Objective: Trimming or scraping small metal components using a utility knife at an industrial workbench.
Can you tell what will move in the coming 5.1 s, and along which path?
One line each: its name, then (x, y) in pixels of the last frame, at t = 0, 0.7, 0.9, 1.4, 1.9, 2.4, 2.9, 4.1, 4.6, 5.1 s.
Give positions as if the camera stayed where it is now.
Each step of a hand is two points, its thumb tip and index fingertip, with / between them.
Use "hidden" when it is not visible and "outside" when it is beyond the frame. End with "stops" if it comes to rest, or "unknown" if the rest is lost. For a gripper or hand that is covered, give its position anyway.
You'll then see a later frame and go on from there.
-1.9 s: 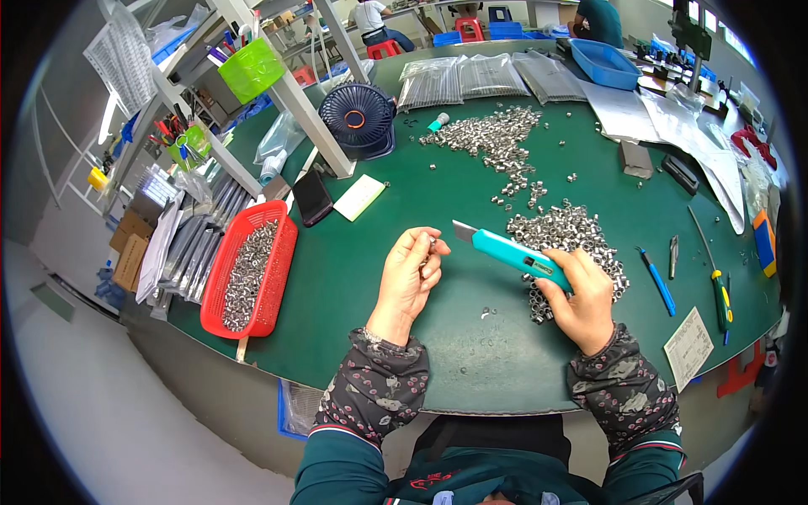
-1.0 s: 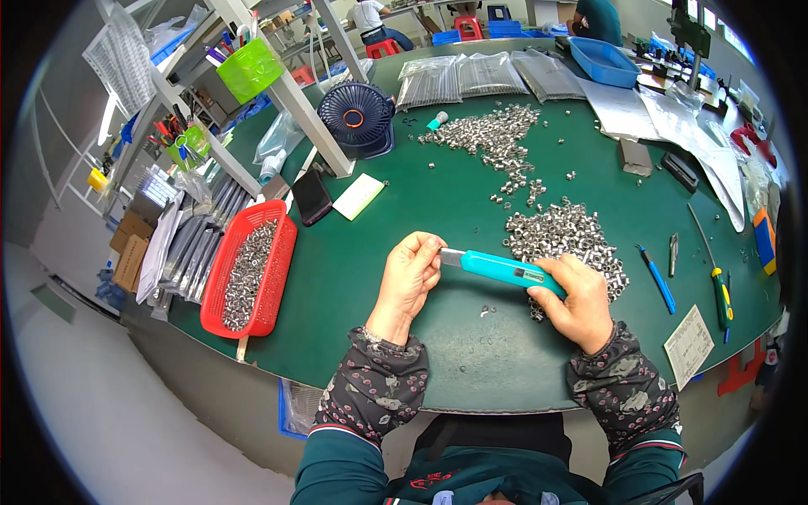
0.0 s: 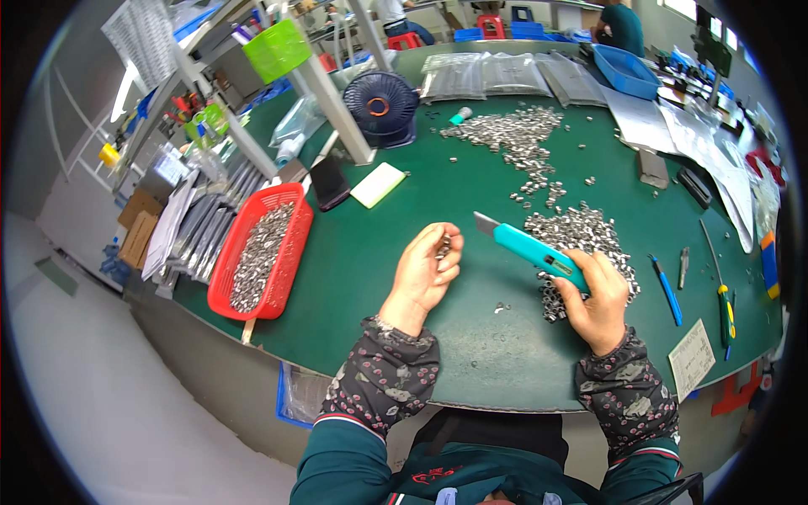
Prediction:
teal utility knife: (533, 250) (536, 248) (534, 249) (527, 262) (551, 230) (575, 213) (567, 216) (524, 268) stops
left hand: (439, 223)/(452, 234) (443, 226)/(459, 236) (445, 230)/(457, 241) (446, 232)/(458, 235) (437, 226)/(446, 236) (507, 198)/(503, 188) (499, 194)/(499, 200) (452, 229)/(464, 231) (453, 228)/(464, 238) (453, 226)/(461, 243)
right hand: (562, 280)/(571, 257) (561, 277)/(572, 254) (560, 279)/(571, 257) (552, 288)/(560, 266) (573, 268)/(581, 248) (586, 250)/(590, 236) (580, 254)/(584, 241) (549, 292)/(549, 271) (552, 289)/(557, 266) (552, 290)/(557, 266)

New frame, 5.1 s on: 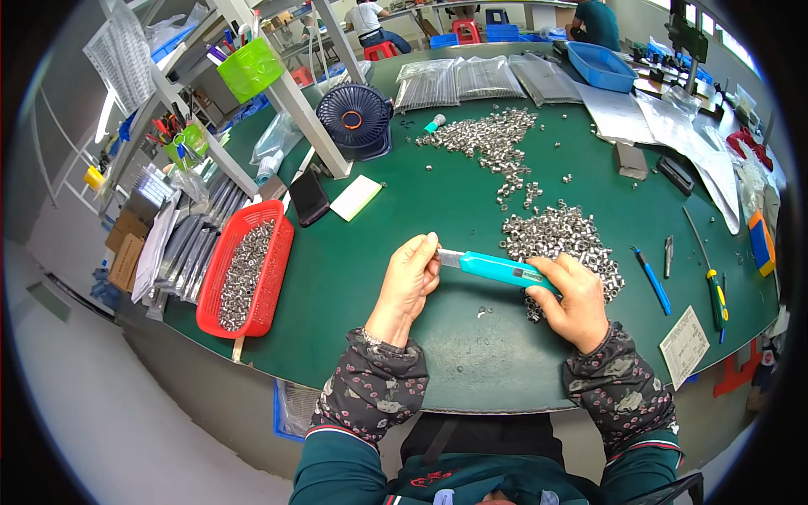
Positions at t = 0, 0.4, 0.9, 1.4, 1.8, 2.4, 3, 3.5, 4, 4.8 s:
teal utility knife: (500, 270) (522, 243) (511, 257) (503, 269) (505, 271) (502, 270) (501, 272) (499, 274) (497, 276) (518, 241)
small silver metal ring: (437, 249) (436, 252) (432, 239) (439, 242) (442, 249) (439, 250) (438, 251) (435, 256) (431, 256) (389, 259)
left hand: (428, 234)/(437, 250) (429, 234)/(438, 258) (425, 236)/(432, 232) (431, 238)/(439, 234) (436, 237)/(445, 240) (431, 236)/(443, 246) (429, 233)/(438, 253) (431, 234)/(436, 259) (425, 231)/(427, 266) (391, 233)/(390, 225)
right hand: (532, 290)/(536, 266) (546, 275)/(553, 250) (538, 283)/(543, 260) (531, 293)/(533, 269) (531, 291)/(532, 269) (532, 289)/(537, 268) (531, 290)/(536, 268) (531, 291)/(534, 268) (527, 299)/(532, 273) (550, 272)/(553, 245)

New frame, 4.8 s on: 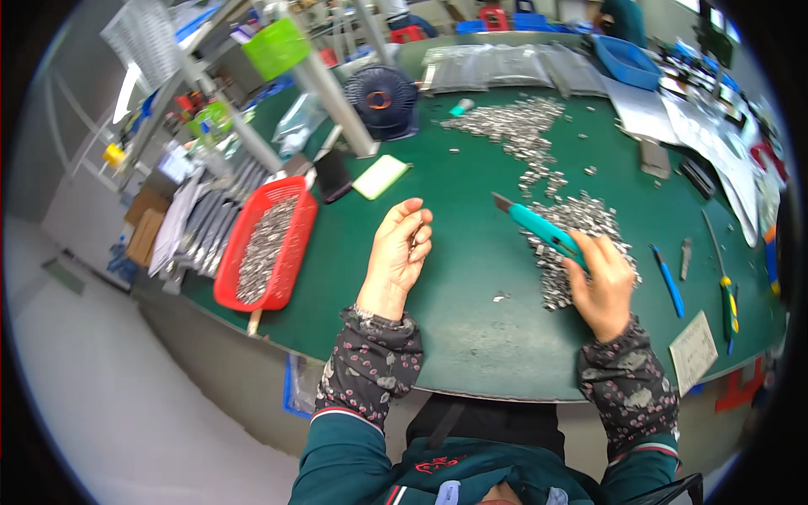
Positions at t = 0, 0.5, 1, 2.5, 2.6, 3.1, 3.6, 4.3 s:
teal utility knife: (543, 229) (550, 229) (587, 195) (521, 263) (522, 262) (536, 239) (525, 260) (578, 198)
left hand: (418, 212)/(417, 204) (243, 201)/(250, 204) (443, 188)/(439, 183) (450, 226)/(459, 226) (452, 229)/(460, 230) (446, 222)/(458, 225) (448, 226)/(456, 224) (474, 224)/(478, 230)
right hand: (572, 262)/(577, 236) (578, 261)/(581, 234) (598, 236)/(607, 215) (544, 285)/(544, 272) (544, 286)/(545, 272) (557, 271)/(564, 255) (546, 287)/(551, 268) (590, 237)/(592, 225)

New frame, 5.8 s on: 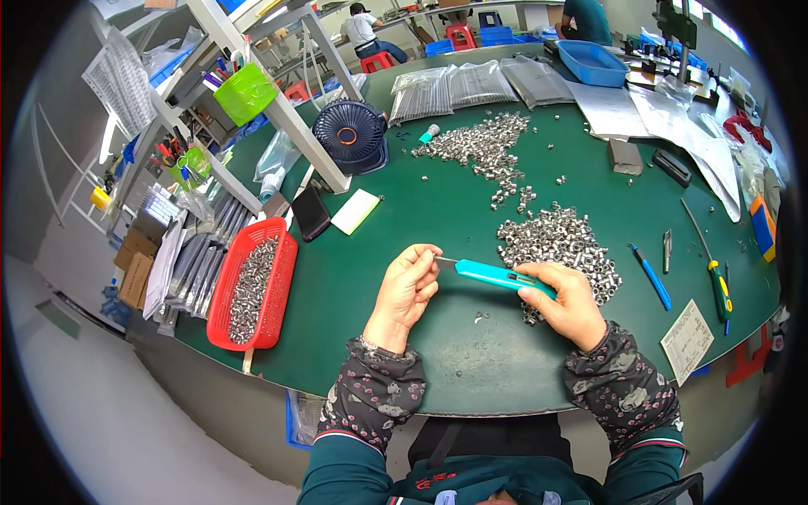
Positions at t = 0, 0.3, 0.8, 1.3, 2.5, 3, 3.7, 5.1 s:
teal utility knife: (497, 275) (498, 276) (498, 277) (496, 277) (520, 240) (503, 273) (507, 261) (501, 277)
left hand: (426, 251)/(436, 252) (427, 251)/(434, 258) (427, 249)/(431, 265) (426, 246)/(429, 271) (441, 253)/(453, 251) (429, 249)/(438, 248) stops
right hand: (522, 294)/(521, 270) (524, 294)/(525, 269) (525, 295)/(526, 269) (526, 294)/(527, 269) (542, 265)/(545, 242) (526, 290)/(526, 272) (530, 284)/(534, 259) (525, 294)/(525, 273)

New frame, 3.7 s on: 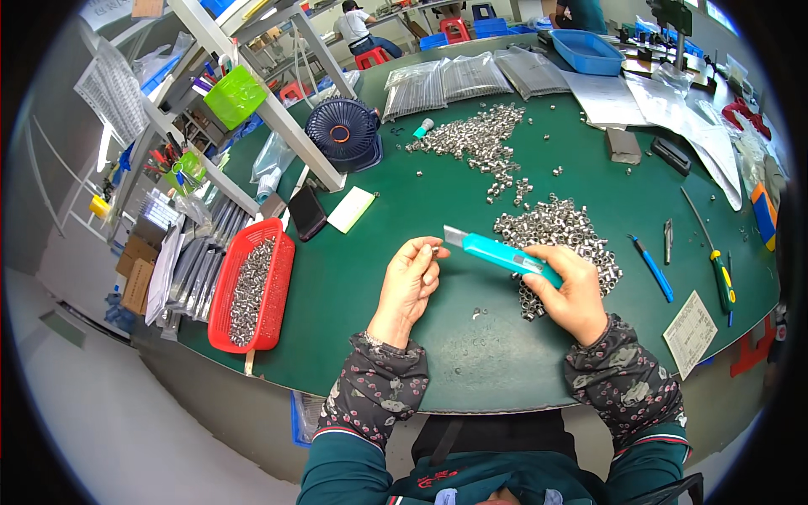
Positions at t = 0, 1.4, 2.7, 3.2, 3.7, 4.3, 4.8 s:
teal utility knife: (504, 255) (499, 271) (511, 249) (507, 252) (498, 268) (498, 273) (535, 211)
left hand: (427, 244)/(435, 244) (430, 246)/(435, 239) (423, 246)/(430, 238) (417, 242)/(429, 242) (418, 240)/(432, 249) (422, 243)/(429, 250) (478, 249)/(478, 240)
right hand: (528, 277)/(532, 253) (523, 288)/(524, 266) (536, 273)/(541, 250) (533, 276)/(537, 251) (525, 288)/(526, 263) (524, 289)/(524, 266) (555, 244)/(556, 223)

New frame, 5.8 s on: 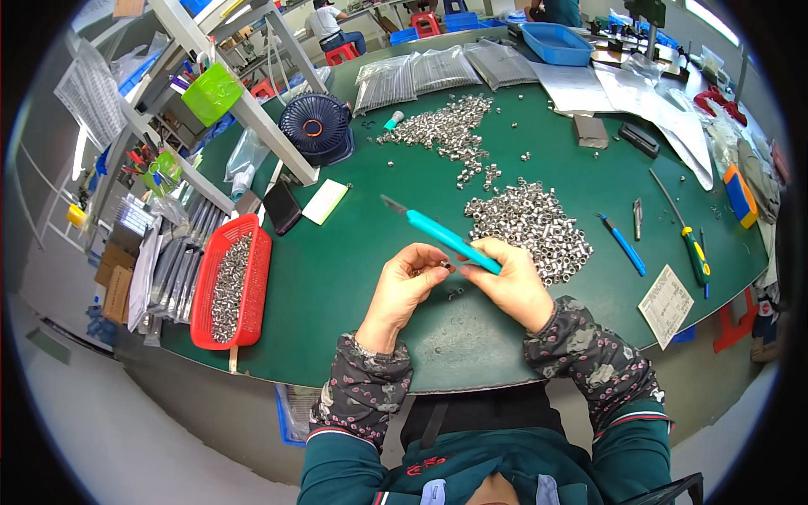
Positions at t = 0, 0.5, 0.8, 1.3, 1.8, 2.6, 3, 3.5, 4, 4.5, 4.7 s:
teal utility knife: (447, 236) (417, 239) (436, 232) (465, 248) (459, 258) (471, 231) (465, 243) (461, 255) stops
small silver metal ring: (449, 266) (434, 259) (412, 245) (400, 238) stops
left hand: (444, 269)/(442, 255) (431, 266)/(428, 254) (405, 249)/(408, 241) (392, 241)/(401, 234) (391, 240)/(397, 233) (392, 239)/(401, 236) (391, 240)/(397, 229) (397, 242)/(398, 234) stops
right hand: (465, 272)/(463, 258) (448, 264)/(447, 253) (454, 259)/(452, 239) (487, 264)/(489, 255) (483, 272)/(486, 270) (495, 256)/(505, 237) (488, 262)/(496, 245) (483, 271)/(490, 259) (486, 269)/(495, 255) (486, 270)/(491, 261) (485, 273)/(490, 266)

